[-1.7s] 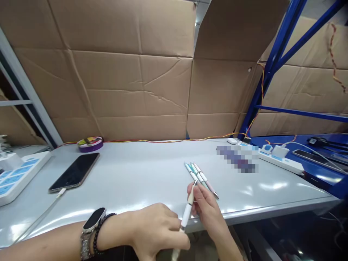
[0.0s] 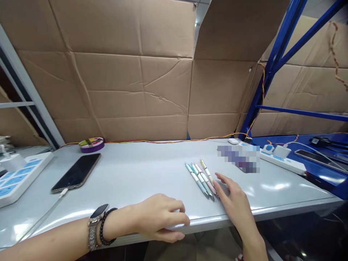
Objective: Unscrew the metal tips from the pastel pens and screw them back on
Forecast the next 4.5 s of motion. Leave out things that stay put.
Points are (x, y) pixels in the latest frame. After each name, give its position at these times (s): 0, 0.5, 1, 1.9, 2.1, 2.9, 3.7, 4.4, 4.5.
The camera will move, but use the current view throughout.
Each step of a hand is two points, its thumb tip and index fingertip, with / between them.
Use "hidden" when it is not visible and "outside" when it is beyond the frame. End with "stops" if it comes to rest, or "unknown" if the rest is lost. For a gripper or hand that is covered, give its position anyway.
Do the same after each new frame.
cream pen: (209, 176) (186, 180) (178, 174) (163, 158) stops
pastel blue pen: (197, 181) (183, 192) (175, 185) (173, 182) (179, 194) (175, 188) (173, 189) stops
pastel green pen: (201, 180) (186, 189) (180, 181) (172, 172) stops
pastel pink pen: (205, 179) (188, 186) (184, 179) (176, 168) stops
metal pen tip: hidden hidden (192, 187) (190, 180) (191, 181) (194, 187) (192, 189) stops
metal pen tip: (213, 192) (207, 187) (202, 183) (191, 169) stops
metal pen tip: (229, 183) (208, 179) (191, 175) (177, 156) stops
left hand: (182, 239)/(188, 226) (179, 203)/(186, 196) (174, 184)/(174, 173) (174, 185)/(171, 183) (179, 192)/(175, 196) (178, 192)/(179, 186) (173, 188)/(175, 193) (177, 193)/(179, 189) (177, 194)/(184, 186)
right hand: (215, 182)/(215, 175) (199, 196)/(193, 185) (206, 178)/(201, 168) (200, 179)/(196, 187) (196, 184)/(202, 204) (195, 182)/(199, 198) (189, 192)/(189, 188) (192, 192)/(191, 191) (193, 193)/(191, 192)

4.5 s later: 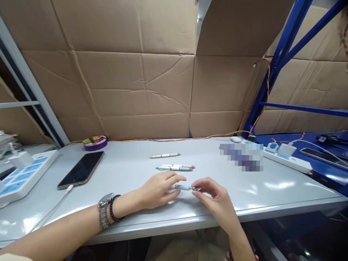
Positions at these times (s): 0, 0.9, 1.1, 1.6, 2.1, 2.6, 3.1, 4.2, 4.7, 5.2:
pastel blue pen: (173, 186) (164, 187) (162, 181) (170, 186) (167, 190) stops
pastel green pen: (174, 169) (174, 169) (174, 169) (174, 169) (176, 172) (180, 202) (176, 201) (176, 198) (173, 198) (172, 200)
metal pen tip: (194, 188) (207, 182) stops
metal pen tip: (191, 170) (191, 170) (191, 170) (191, 170) (193, 178) (196, 188) (199, 200) (196, 198) (195, 198) (196, 200)
left hand: (179, 191)/(186, 183) (175, 189)/(178, 179) (167, 186)/(174, 181) (178, 187)/(182, 185) (180, 192)/(180, 182) (186, 210)/(183, 205) (179, 203)/(182, 201) (186, 207)/(182, 198) (182, 201)/(184, 197) (181, 207)/(193, 202)
right hand: (195, 190)/(193, 189) (207, 182)/(204, 181) (206, 183)/(201, 179) (198, 181)/(194, 168) (194, 174)/(192, 175) (202, 192)/(208, 210) (200, 192)/(193, 186) (199, 199)/(192, 196) (196, 198)/(193, 194) (198, 201)/(196, 205)

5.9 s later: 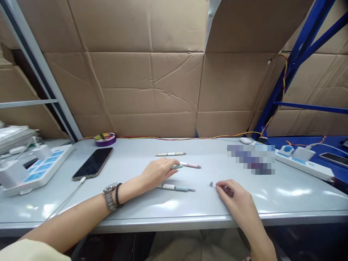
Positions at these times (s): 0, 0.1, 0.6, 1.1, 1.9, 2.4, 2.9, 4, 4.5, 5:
pastel green pen: (169, 168) (169, 172) (168, 177) stops
pastel pink pen: (184, 165) (184, 165) (184, 164) (186, 201) (180, 194) (178, 193) (176, 193) (173, 188) (168, 194) (168, 201)
metal pen tip: (199, 167) (199, 167) (199, 166) (200, 176) (203, 199) (200, 196) (198, 193) (211, 188) (191, 203) (186, 207)
left hand: (176, 170)/(177, 166) (176, 175)/(177, 172) (185, 164)/(184, 162) (182, 202)/(183, 206) (182, 196)/(182, 201) (183, 196)/(185, 196) (185, 194)/(184, 198) (180, 190)/(188, 178) (182, 202)/(170, 203) (177, 207)/(176, 211)
right hand: (218, 187)/(216, 188) (217, 188)/(214, 184) (222, 182)/(219, 179) (209, 194)/(216, 216) (197, 199)/(206, 211) (201, 196)/(199, 199) (201, 195)/(198, 194) (213, 191)/(212, 192) (193, 206)/(194, 206) (189, 206)/(188, 208)

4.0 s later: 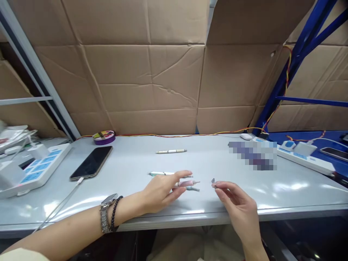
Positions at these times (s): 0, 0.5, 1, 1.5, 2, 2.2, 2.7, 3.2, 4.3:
pastel pink pen: (176, 186) (171, 192) (171, 199) (171, 193) (171, 193) (171, 193) (165, 188) (170, 175) (169, 171)
metal pen tip: (214, 186) (195, 201) (190, 205) (200, 199) (200, 202) (192, 200) (212, 192) (225, 186) (221, 184)
left hand: (183, 187)/(191, 175) (185, 200)/(173, 201) (180, 205)/(179, 209) (187, 203)/(177, 202) (185, 201)/(173, 202) (185, 202)/(172, 202) (178, 193)/(165, 196) (179, 173)/(181, 177) (180, 148)/(177, 149)
right hand: (217, 189)/(216, 189) (197, 204)/(198, 204) (192, 204)/(191, 206) (203, 203)/(201, 205) (203, 205)/(201, 204) (197, 206)/(193, 205) (214, 200)/(212, 200) (226, 186)/(224, 182) (232, 178)/(226, 176)

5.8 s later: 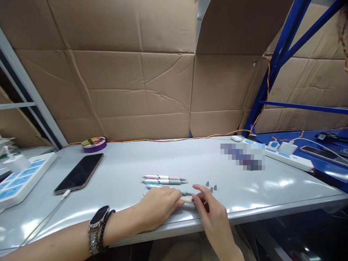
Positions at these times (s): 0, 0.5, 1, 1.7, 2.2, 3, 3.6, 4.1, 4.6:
cream pen: (173, 197) (171, 200) (166, 202) (163, 190) (171, 199) (168, 185) (168, 186) (173, 186) (172, 193)
pastel blue pen: (169, 191) (169, 191) (169, 191) (169, 191) (169, 191) (170, 181) (168, 184) stops
metal pen tip: (211, 189) (211, 189) (211, 189) (211, 189) (211, 189) (211, 189) (210, 189) (206, 183) (193, 191)
metal pen tip: (194, 200) (190, 204) (190, 210) (219, 196) (218, 190) stops
left hand: (182, 200)/(175, 206) (184, 206)/(173, 208) (181, 212)/(164, 215) (175, 189)/(160, 197) (183, 197)/(176, 200) (176, 189)/(173, 179) (177, 191)/(172, 181) (179, 189)/(173, 191) (180, 196)/(171, 198)
right hand: (198, 196)/(193, 188) (194, 203)/(188, 192) (191, 212)/(187, 207) (221, 200)/(220, 201) (221, 193)/(217, 190) (223, 189)/(220, 185) (212, 189)/(210, 189) (209, 183)/(206, 182) (196, 191)/(191, 190)

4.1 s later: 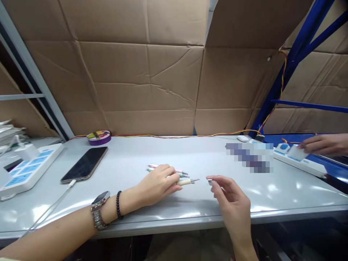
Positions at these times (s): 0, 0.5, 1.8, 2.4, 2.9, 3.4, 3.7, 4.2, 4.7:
cream pen: (176, 183) (175, 190) (175, 196) (175, 196) (177, 200) (187, 207) (188, 203) stops
metal pen tip: (210, 182) (196, 189) (196, 197) (197, 197) (201, 201) (210, 187) (211, 185) (211, 184) (209, 187)
left hand: (182, 186)/(175, 188) (183, 193)/(174, 195) (183, 199)/(172, 199) (181, 194)/(172, 199) (185, 199)/(181, 195) outside/(175, 224) (177, 242)/(179, 219) (177, 255)/(179, 218) (175, 231)/(171, 220)
right hand: (213, 182)/(210, 180) (199, 190)/(194, 188) (194, 197)/(193, 197) (196, 195)/(192, 192) (192, 203)/(189, 199) (202, 192)/(199, 195) (202, 190)/(199, 193) (203, 189)/(200, 190) (200, 192)/(197, 194)

